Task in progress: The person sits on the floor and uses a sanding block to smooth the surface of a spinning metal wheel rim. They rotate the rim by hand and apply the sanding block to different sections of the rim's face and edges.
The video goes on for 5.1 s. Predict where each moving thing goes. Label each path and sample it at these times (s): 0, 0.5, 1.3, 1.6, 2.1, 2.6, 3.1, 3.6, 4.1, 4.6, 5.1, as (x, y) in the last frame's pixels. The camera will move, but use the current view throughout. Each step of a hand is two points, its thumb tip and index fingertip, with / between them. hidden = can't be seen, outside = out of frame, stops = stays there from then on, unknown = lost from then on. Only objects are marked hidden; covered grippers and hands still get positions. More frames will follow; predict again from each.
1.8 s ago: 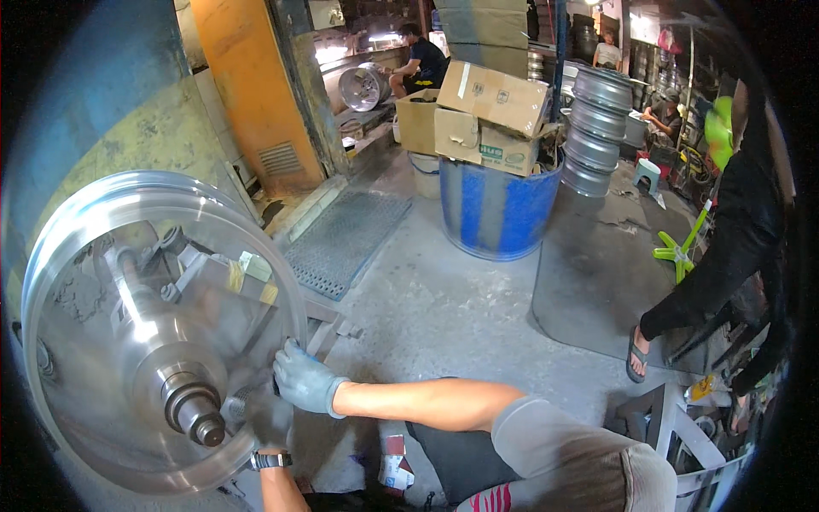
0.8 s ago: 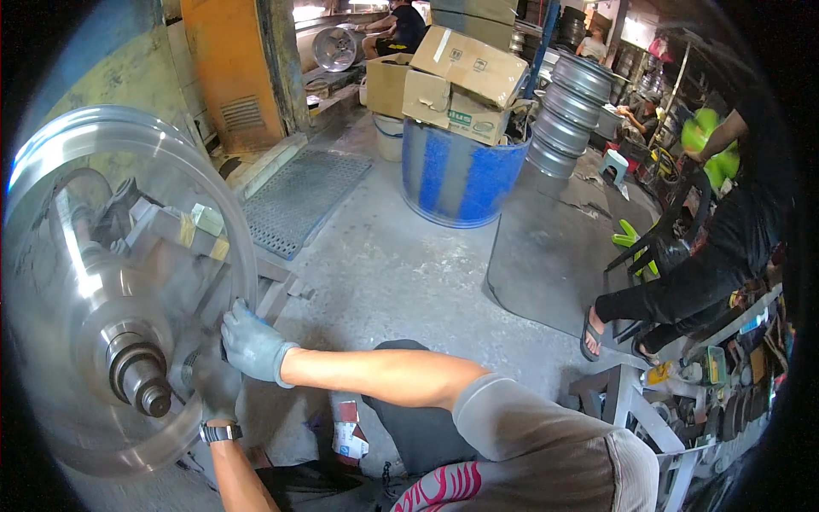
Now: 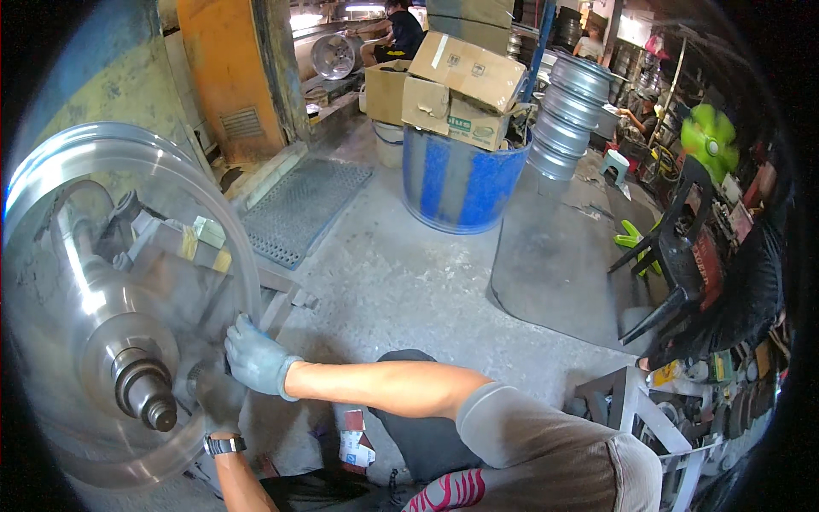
left hand: (233, 372)/(222, 361) (232, 370)/(224, 363) (230, 369)/(225, 362) (232, 375)/(225, 373) (236, 375)/(227, 362) (247, 348)/(241, 337) (248, 348)/(243, 340) (236, 344)/(237, 342) (237, 354)/(235, 345) stops
right hand: (243, 365)/(243, 352) (247, 367)/(246, 354) (246, 369)/(246, 356) (244, 368)/(245, 355) (247, 363)/(247, 353) (258, 356)/(249, 343) (260, 336)/(254, 326) (257, 342)/(253, 333) stops

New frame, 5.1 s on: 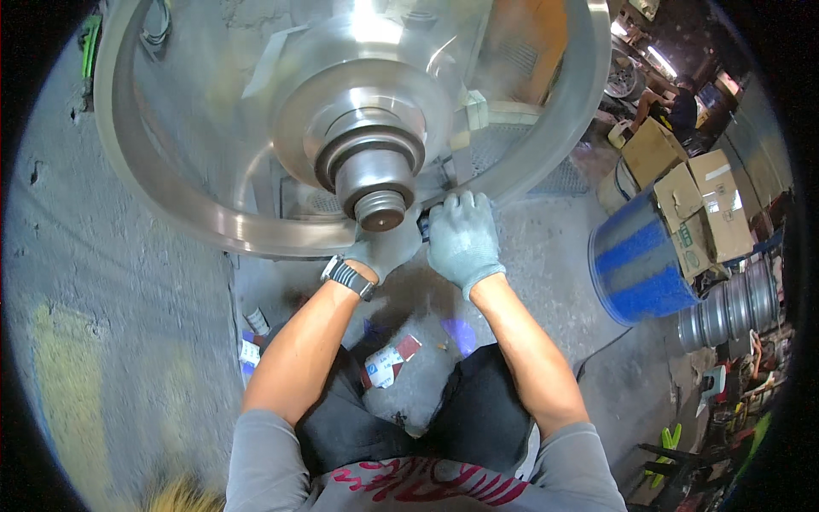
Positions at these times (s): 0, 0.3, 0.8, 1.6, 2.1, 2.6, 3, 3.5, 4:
red sandpaper sanding block: (426, 223) (425, 222) (429, 213) (435, 208) (431, 210) (419, 214) stops
left hand: (416, 216)/(417, 207) (412, 219)/(412, 211) (415, 220)/(415, 214) (420, 220)/(417, 214) (416, 221)/(420, 212) (413, 220)/(410, 215) (404, 220)/(407, 210) (411, 220)/(412, 209) (407, 220)/(403, 218)
right hand: (441, 230)/(445, 222) (439, 232)/(443, 224) (435, 236)/(441, 227) (438, 239)/(441, 226) (434, 239)/(435, 226) (428, 231)/(433, 222) stops

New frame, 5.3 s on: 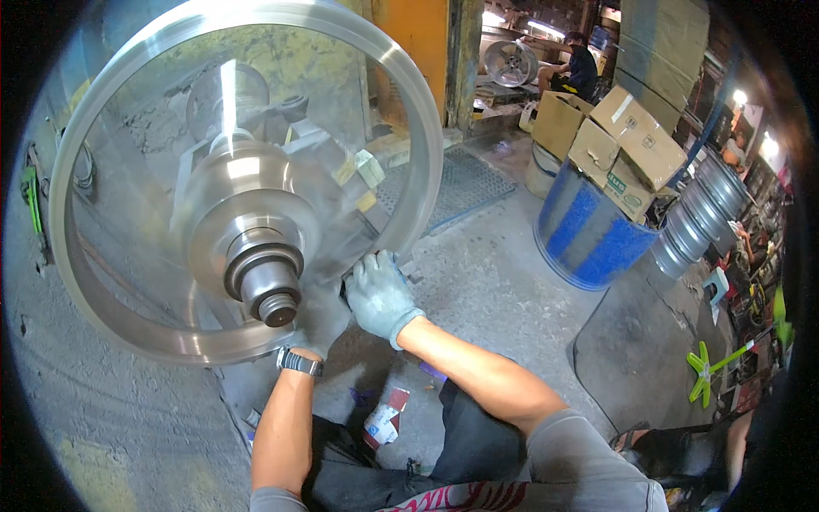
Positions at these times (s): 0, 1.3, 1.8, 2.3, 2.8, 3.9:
red sandpaper sanding block: (346, 283) (359, 271) (362, 267) (362, 267) (361, 267) (358, 288)

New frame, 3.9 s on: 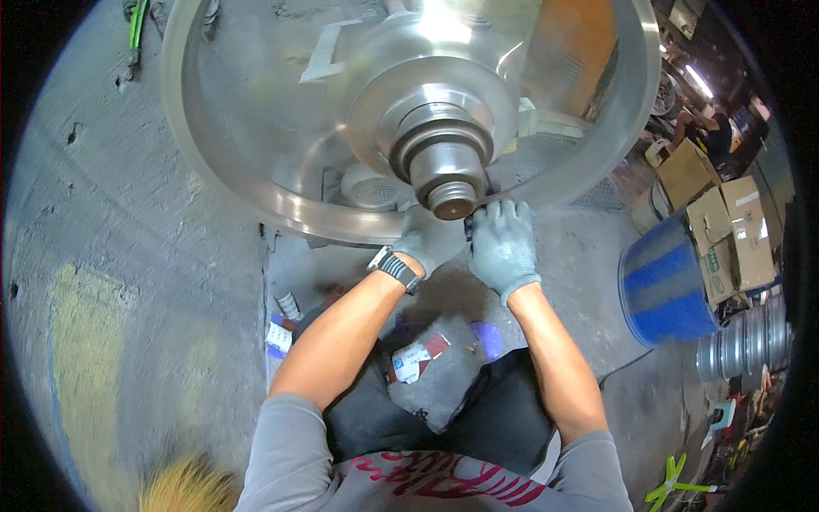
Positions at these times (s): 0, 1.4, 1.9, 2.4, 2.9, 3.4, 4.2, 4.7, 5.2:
red sandpaper sanding block: (471, 223) (487, 211) (478, 223) (478, 226) (481, 227) (467, 211) (484, 215) stops
left hand: (454, 219)/(456, 213) (447, 223)/(447, 209) (445, 227)/(447, 214) (455, 232)/(455, 223) (455, 229)/(466, 217) (455, 224)/(462, 223) (469, 226)/(471, 224) (474, 224)/(476, 220) (476, 225)/(477, 223)
right hand: (479, 235)/(482, 226) (541, 231)/(542, 206) (510, 223)/(502, 205) (502, 226)/(491, 216) (495, 222)/(496, 216) (483, 218)/(488, 217) (500, 212)/(503, 212) stops

